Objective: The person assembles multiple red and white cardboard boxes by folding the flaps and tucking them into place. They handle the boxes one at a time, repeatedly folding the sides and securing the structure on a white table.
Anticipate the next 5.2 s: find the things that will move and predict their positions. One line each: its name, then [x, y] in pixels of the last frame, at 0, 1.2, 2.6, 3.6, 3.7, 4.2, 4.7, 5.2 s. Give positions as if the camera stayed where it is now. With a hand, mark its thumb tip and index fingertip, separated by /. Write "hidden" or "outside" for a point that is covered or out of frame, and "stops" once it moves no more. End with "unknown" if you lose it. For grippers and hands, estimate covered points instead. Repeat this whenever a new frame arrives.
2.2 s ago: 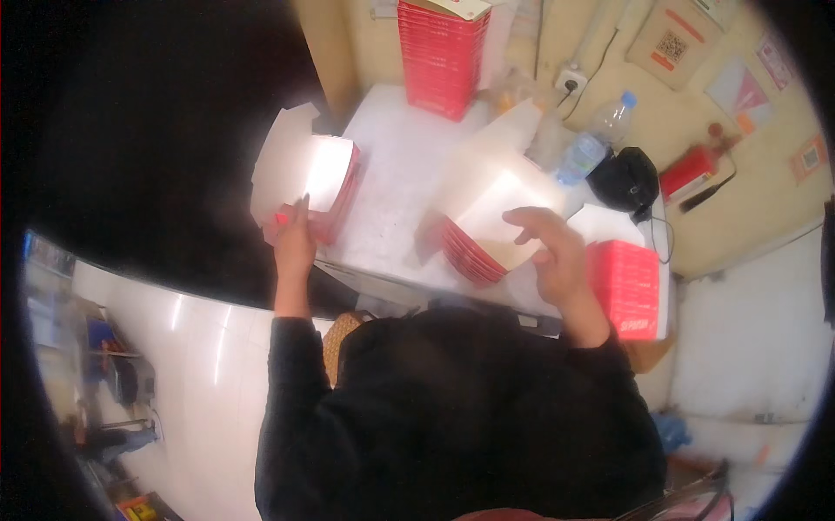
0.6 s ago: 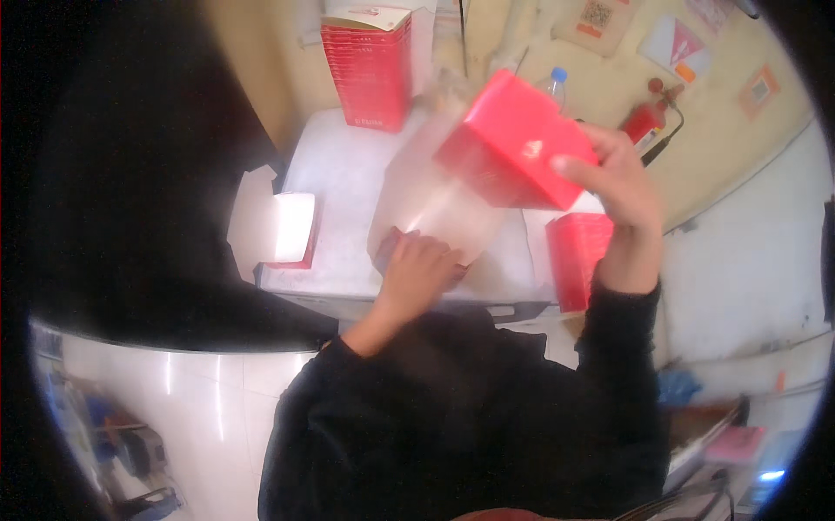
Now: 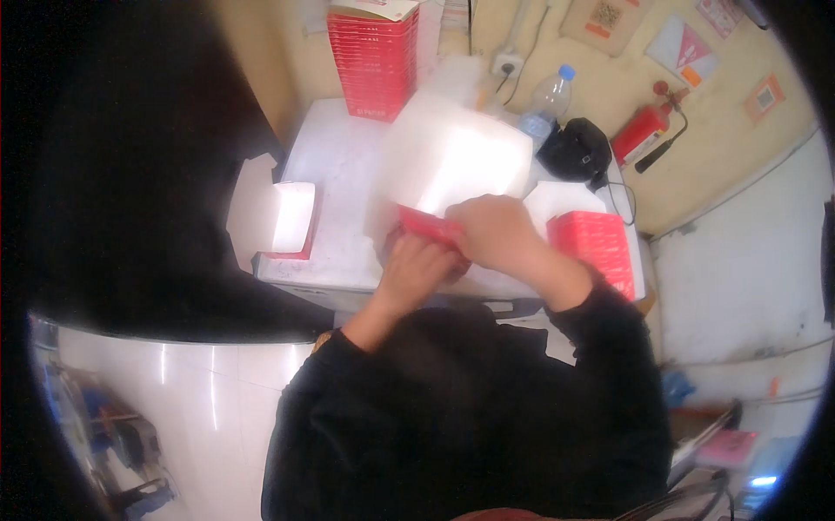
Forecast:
red and white cardboard box: [457, 169] [441, 189] hidden hidden hidden hidden hidden hidden
red and white cardboard box: [279, 218] [533, 119] [457, 183] [457, 183] [457, 183] [457, 183] hidden hidden
red and white cardboard box: hidden [282, 208] [290, 202] [547, 65] [553, 61] [458, 148] [454, 175] [446, 184]
left hand: [450, 267]/[457, 255] [457, 257]/[461, 244] [321, 229]/[307, 216] [431, 237]/[446, 225] [442, 253]/[455, 238] [459, 266]/[461, 253] [448, 259]/[451, 255] [445, 268]/[445, 259]
right hand: [457, 231]/[464, 230] [542, 143]/[533, 128] [510, 232]/[499, 180] [480, 138]/[473, 99] [509, 134]/[502, 101] [474, 183]/[469, 161] [437, 243]/[444, 232] [586, 193]/[603, 183]

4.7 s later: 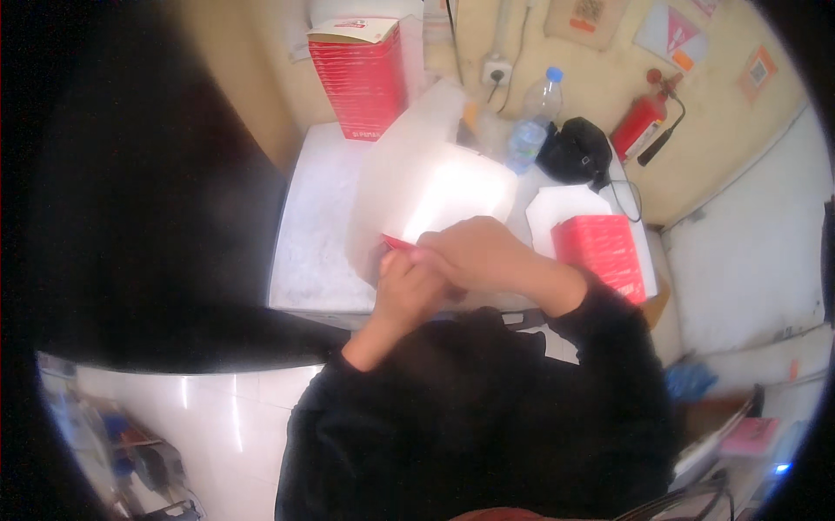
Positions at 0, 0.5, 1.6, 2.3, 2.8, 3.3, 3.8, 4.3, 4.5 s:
short stack of nested red boxes: [417, 271] [423, 273] [350, 256] [350, 256] [350, 256] [358, 253] [338, 265] [346, 267] [358, 268]
tall stack of nested red boxes: [596, 251] [596, 251] [591, 257] [553, 135] [434, 157] [374, 167] [319, 224] [317, 227] [326, 221]
left hand: [444, 281]/[447, 277] [442, 291]/[440, 283] [565, 279]/[546, 252] [532, 233]/[509, 171] [427, 231]/[400, 184] [373, 269]/[366, 257] [355, 281]/[345, 271] [366, 283]/[359, 275] [376, 283]/[371, 276]
right hand: [431, 267]/[438, 255] [586, 198]/[603, 185] [597, 276]/[588, 272] [629, 151]/[592, 116] [526, 123]/[520, 77] [402, 127]/[410, 101] [342, 221]/[338, 197] [341, 220]/[332, 198] [350, 219]/[343, 194]

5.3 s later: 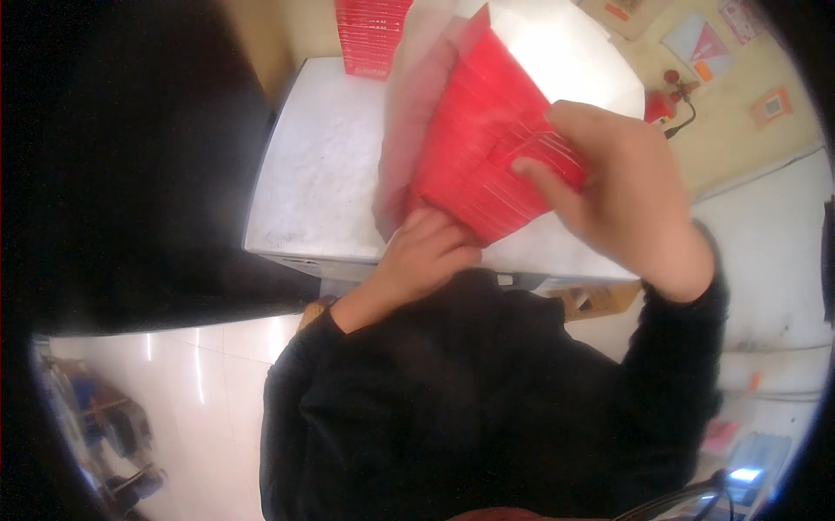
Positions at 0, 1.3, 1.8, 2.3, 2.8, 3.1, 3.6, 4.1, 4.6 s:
short stack of nested red boxes: [437, 228] [501, 233] [464, 249] [467, 247] [467, 247] [467, 247] [467, 247] hidden hidden
tall stack of nested red boxes: [493, 137] [500, 150] [472, 176] [502, 181] [502, 181] [502, 181] [510, 181] [488, 183] [456, 194]
left hand: [462, 258]/[469, 255] [367, 100]/[380, 95] [388, 138]/[352, 115] [388, 41]/[370, 30] [414, 94]/[444, 60] [441, 89]/[466, 55] [413, 112]/[448, 107] [402, 154]/[405, 160] [348, 152]/[322, 116]
right hand: [532, 162]/[542, 130] [617, 129]/[590, 79] [634, 145]/[645, 114] [612, 108]/[623, 96] [618, 142]/[614, 131] [621, 157]/[612, 136] [609, 162]/[583, 134] [547, 172]/[547, 179] [523, 184]/[529, 168]

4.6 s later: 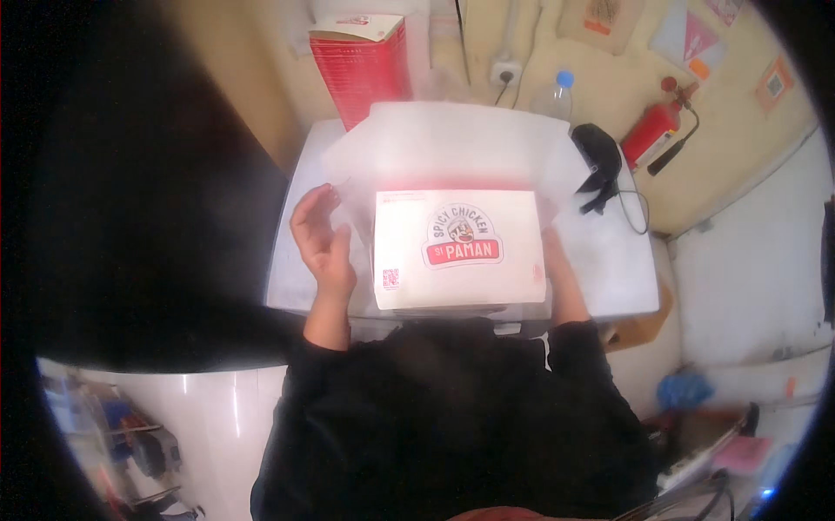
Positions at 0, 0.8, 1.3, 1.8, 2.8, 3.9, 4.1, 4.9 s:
short stack of nested red boxes: hidden [363, 198] [366, 175] [369, 164] hidden hidden hidden hidden
tall stack of nested red boxes: [457, 247] [337, 139] [352, 115] [354, 104] [365, 106] stops
stack of flat white box blanks: hidden hidden hidden hidden [241, 498] [369, 261] [372, 258] [383, 250]
red and white foldable cardboard box: hidden hidden hidden hidden hidden [369, 262] [371, 258] [388, 251]
left hand: [350, 225]/[325, 197] [270, 319]/[263, 310] [285, 312]/[277, 303] [299, 317]/[284, 302] [421, 388]/[394, 379] [337, 308]/[313, 302] [314, 291]/[293, 292] [358, 287]/[348, 277]
right hand: [519, 231]/[526, 214] [394, 123]/[402, 123] [415, 109]/[423, 103] [367, 184]/[366, 162] [727, 229]/[726, 212] [768, 350]/[805, 340] [468, 229]/[455, 200] [447, 237]/[456, 232]

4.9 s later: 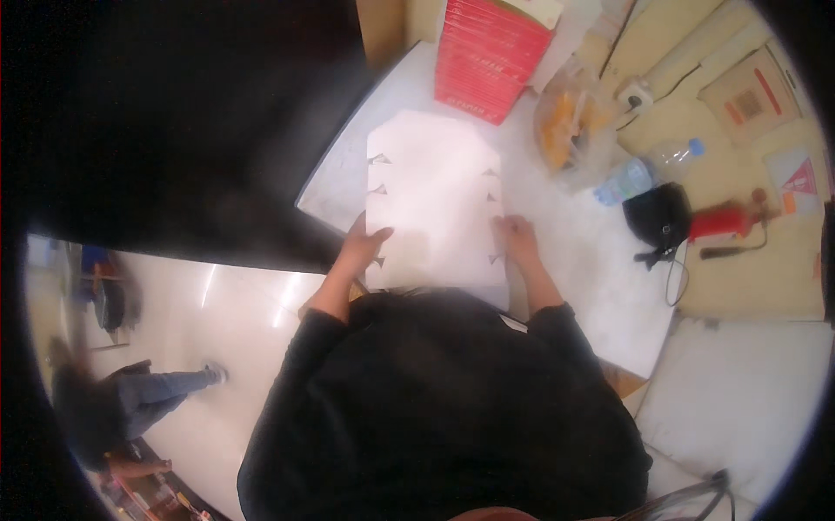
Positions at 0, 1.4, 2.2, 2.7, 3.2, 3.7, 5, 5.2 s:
stack of flat white box blanks: [433, 208] [415, 212] [442, 167] [429, 225] [410, 214] stops
red and white foldable cardboard box: [433, 206] [402, 195] [429, 143] [426, 209] [429, 202] [432, 203] [435, 228] [436, 237]
left hand: [388, 230]/[380, 213] [378, 214]/[370, 197] [408, 210]/[405, 198] [433, 268]/[433, 267] [434, 235]/[435, 225] [436, 236]/[429, 239] [434, 215]/[437, 217] [440, 235]/[441, 238]
right hand: [497, 220]/[506, 217] [458, 305]/[458, 262] [474, 178]/[490, 159] [445, 172]/[449, 158] [457, 242]/[453, 236] [460, 241]/[456, 241] [495, 222]/[496, 213] [497, 221]/[502, 202]

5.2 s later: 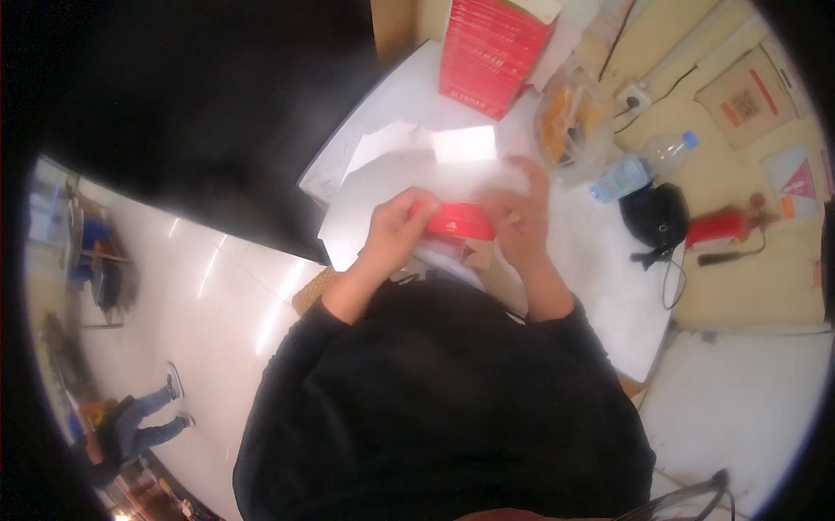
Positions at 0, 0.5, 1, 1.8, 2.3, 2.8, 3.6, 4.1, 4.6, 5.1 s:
red and white foldable cardboard box: [431, 208] [450, 210] [443, 190] [449, 232] [446, 191] [459, 238] [486, 235] [474, 243] [556, 230] [559, 235]
red and white flat box blank: [404, 143] [404, 143] [404, 143] [404, 143] [404, 143] [404, 143] [404, 143] [404, 143] [430, 185] [428, 186]
left hand: [434, 206]/[436, 211] [412, 175]/[430, 172] [448, 204]/[460, 200] [442, 253]/[443, 253] [472, 256]/[473, 239] [396, 179]/[385, 178] [400, 261]/[395, 175] [434, 283]/[406, 192] [418, 246]/[427, 222] [417, 204]/[414, 206]
right hand: [491, 196]/[495, 177] [506, 262]/[477, 225] [468, 232]/[473, 199] [480, 250]/[476, 235] [476, 224]/[486, 203] [506, 252]/[513, 209] [538, 239]/[533, 213] [496, 294]/[532, 230] [555, 275]/[590, 245] [595, 284]/[620, 267]

